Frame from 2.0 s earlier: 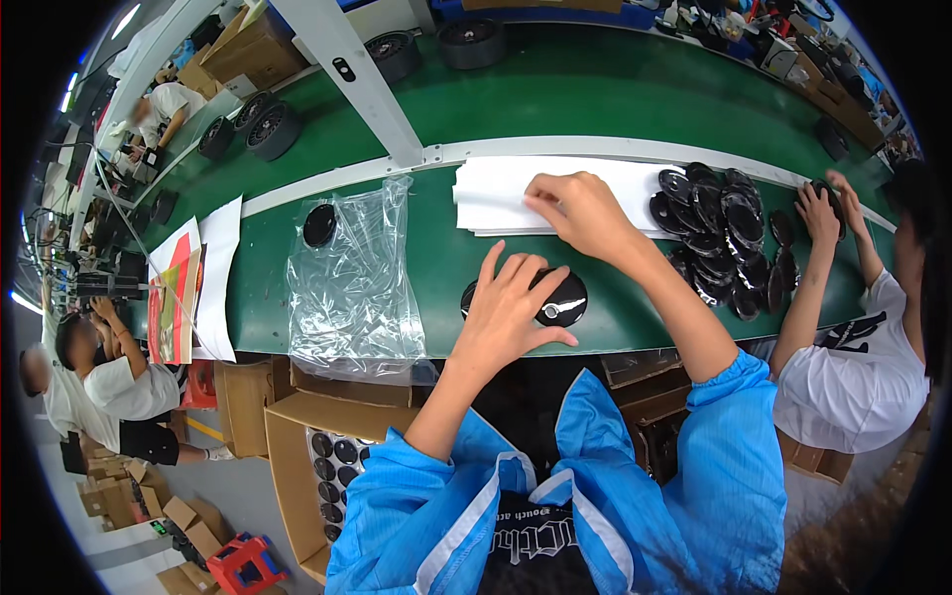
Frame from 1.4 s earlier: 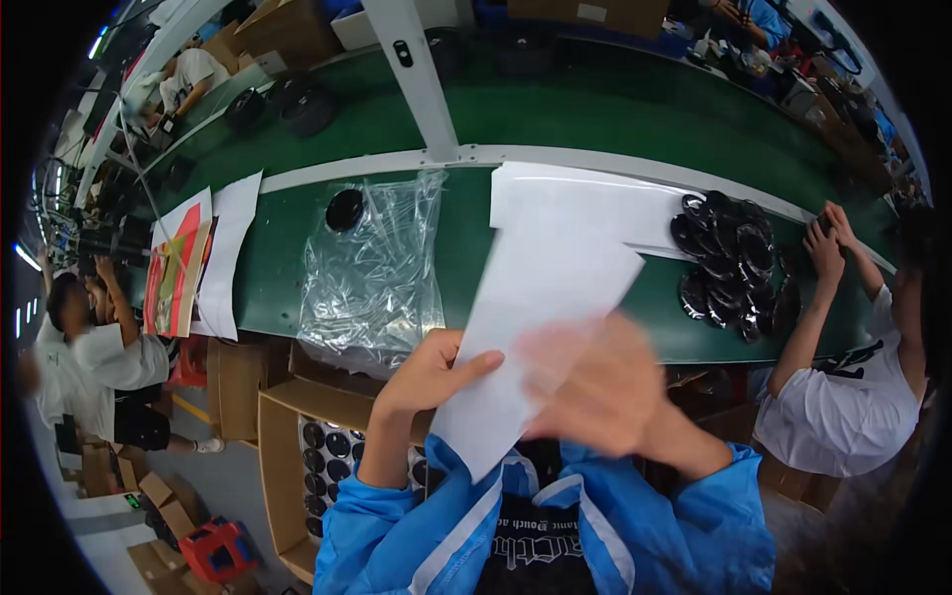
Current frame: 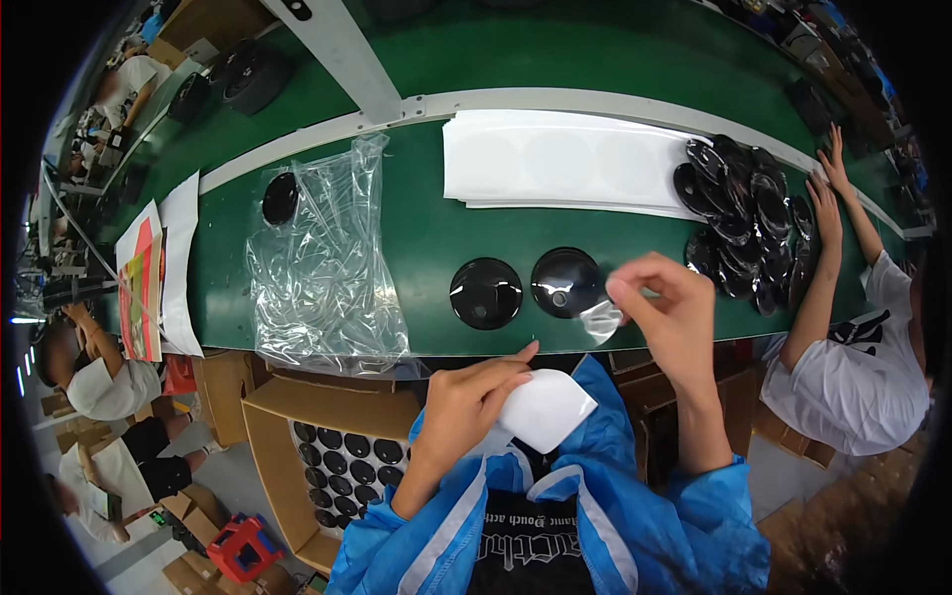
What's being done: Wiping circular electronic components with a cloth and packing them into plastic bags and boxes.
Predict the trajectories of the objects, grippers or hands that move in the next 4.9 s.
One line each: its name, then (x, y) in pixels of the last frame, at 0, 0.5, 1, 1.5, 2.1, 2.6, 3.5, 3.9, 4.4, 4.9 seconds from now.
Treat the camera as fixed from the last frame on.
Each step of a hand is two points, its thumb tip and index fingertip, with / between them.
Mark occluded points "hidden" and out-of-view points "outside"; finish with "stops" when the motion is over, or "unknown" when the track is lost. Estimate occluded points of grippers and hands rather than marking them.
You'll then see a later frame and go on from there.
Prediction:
white sticker backing sheet: (538, 409) (538, 411) (540, 411) (559, 376) (517, 400) (508, 419) (511, 421) (513, 423) (494, 422) (425, 403)
glossy black disc: (565, 283) (565, 283) (565, 283) (565, 283) (565, 283) hidden hidden (568, 285) (549, 271) hidden
glossy black disc: (485, 293) (485, 293) (485, 293) (485, 293) (485, 293) (485, 293) (485, 293) (485, 293) (544, 281) hidden
clear round protective film: (601, 320) (569, 285) (568, 284) (566, 284) (566, 284) hidden hidden (563, 287) (548, 272) hidden
clear round protective film: hidden hidden hidden hidden hidden (488, 290) (495, 291) (491, 296) (545, 280) hidden
left hand: (520, 372)/(518, 365) (527, 379)/(529, 360) (528, 377)/(530, 357) (526, 409)/(527, 399) (490, 412)/(495, 405) (501, 396)/(499, 388) unknown
right hand: (609, 293)/(610, 288) (596, 264)/(597, 263) (599, 273)/(602, 260) (598, 378)/(607, 336) (536, 423)/(523, 408) (520, 280)/(517, 272) (522, 273)/(519, 261) (573, 306)/(556, 255) (554, 289)/(548, 224) (605, 185)/(606, 135)

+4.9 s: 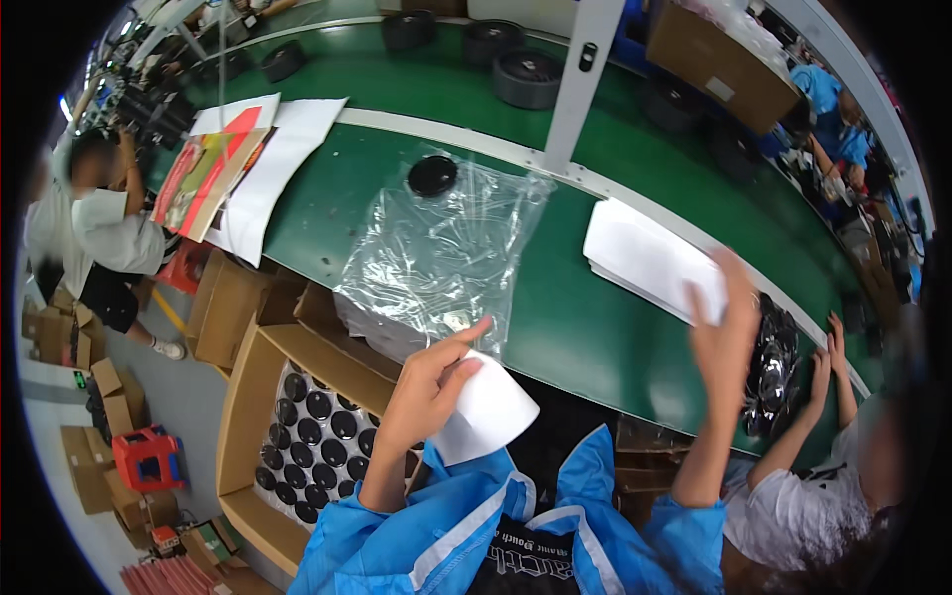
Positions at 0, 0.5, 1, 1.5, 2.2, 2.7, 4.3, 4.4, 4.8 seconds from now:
white sticker backing sheet: (482, 409) (473, 420) (483, 411) (481, 438) (579, 423) (650, 264) (672, 268) stops
glossy black disc: (431, 176) (423, 170) (417, 117) (604, 326) (592, 342) stops
left hand: (470, 368)/(471, 370) (478, 372)/(464, 372) (481, 366)/(473, 362) (457, 402)/(454, 404) (583, 390)/(564, 383) (522, 270)/(496, 233) (592, 420)/(590, 415) (589, 402)/(591, 396) (588, 396)/(594, 385)
right hand: (689, 297)/(705, 263) (424, 188)/(418, 167) (409, 107)/(420, 100) (618, 334)/(613, 326) (586, 417)/(588, 357) (692, 262)/(704, 249) (656, 373)/(666, 363) (663, 359)/(670, 351) (652, 367)/(658, 356)

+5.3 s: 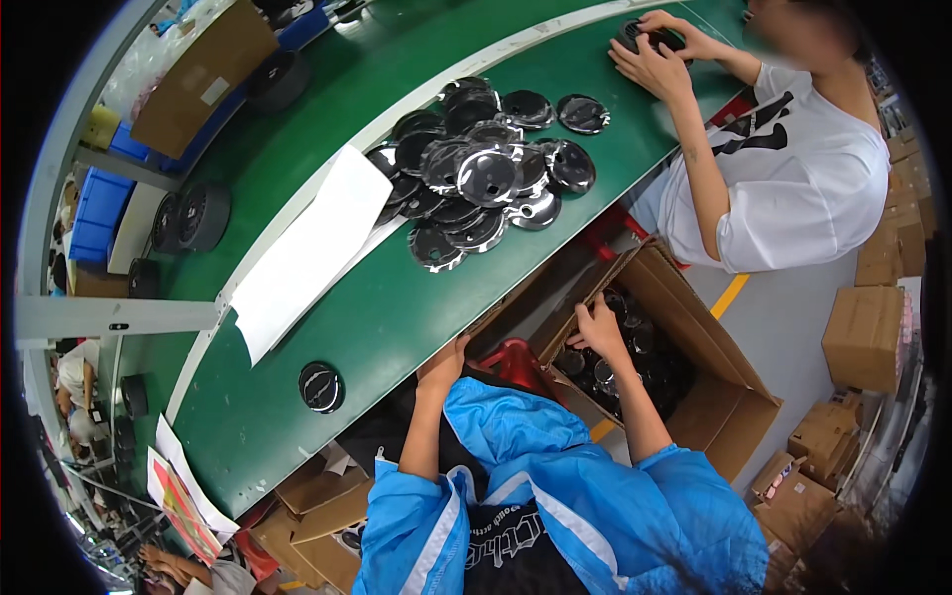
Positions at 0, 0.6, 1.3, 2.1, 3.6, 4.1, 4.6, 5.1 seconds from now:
plastic bag of black discs: hidden hidden hidden hidden (363, 571) (368, 561) (294, 585) (263, 415)
open cardboard box of black parts: (662, 360) (646, 357) (614, 332) (444, 464) stops
left hand: (466, 340)/(456, 334) (471, 334)/(464, 325) (474, 341)/(466, 330) (432, 508)/(416, 520) (358, 587)/(336, 586) (369, 566)/(361, 568) outside/(250, 593) (188, 384)/(189, 380)
right hand: (574, 313)/(587, 303) (578, 282)/(580, 276) (542, 260)/(547, 249) (443, 378)/(436, 372) (401, 579)/(396, 564) (375, 565)/(352, 572) (292, 547)/(257, 534) (226, 351)/(215, 334)

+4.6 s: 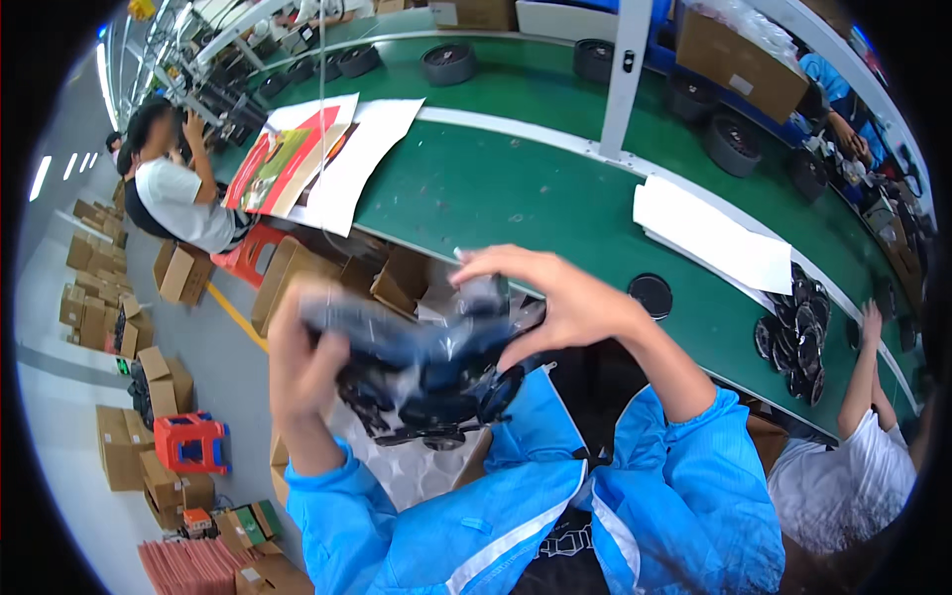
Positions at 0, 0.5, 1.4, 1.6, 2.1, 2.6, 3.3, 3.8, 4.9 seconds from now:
plastic bag of black discs: (428, 357) (499, 227) (518, 243) (509, 242) (510, 237) (520, 236) (522, 244) (501, 242) (499, 217)
glossy black disc: hidden (505, 314) (529, 341) (519, 341) (521, 336) (532, 316) (531, 337) (503, 347) hidden
left hand: (346, 319)/(338, 291) (483, 129)/(473, 127) (450, 530)/(472, 499) (471, 557)/(489, 529) (540, 496)/(552, 488) (520, 470)/(533, 461) (415, 344)/(393, 314) (446, 323)/(463, 312) (480, 308)/(491, 310)
right hand: (492, 335)/(487, 283) (567, 170)/(576, 153) (543, 215)/(546, 192) (542, 211)/(545, 191) (532, 207)/(535, 185) (528, 261)/(533, 231) (549, 226)/(552, 208) (532, 234)/(533, 211) (514, 290)/(506, 266)

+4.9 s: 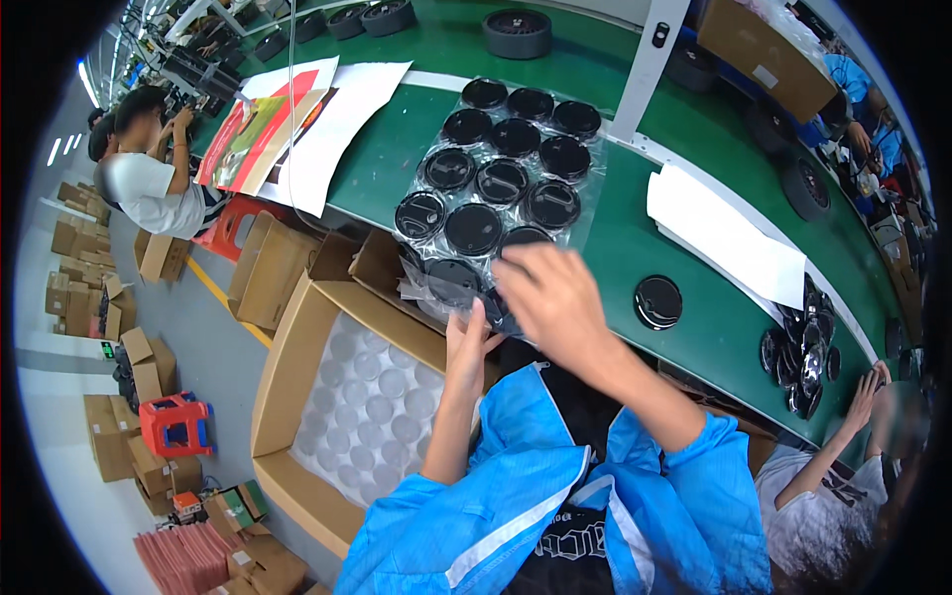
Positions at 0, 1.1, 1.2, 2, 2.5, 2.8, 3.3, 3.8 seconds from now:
glossy black disc: hidden hidden hidden (522, 307) (504, 298) (521, 245) (700, 341) (686, 315)
left hand: (471, 299)/(483, 300) (454, 310)/(476, 305) (455, 310)/(476, 304) (458, 329)/(470, 322) (481, 319)/(484, 309) (481, 314)/(488, 312) (580, 372)/(587, 341) (632, 334)/(653, 266)
right hand: (512, 286)/(505, 259) (481, 300)/(485, 285) (479, 303)/(484, 287) (499, 379)/(498, 342) (492, 327)/(509, 294) (537, 268)/(546, 263) (718, 346)/(727, 337) (676, 324)/(710, 280)

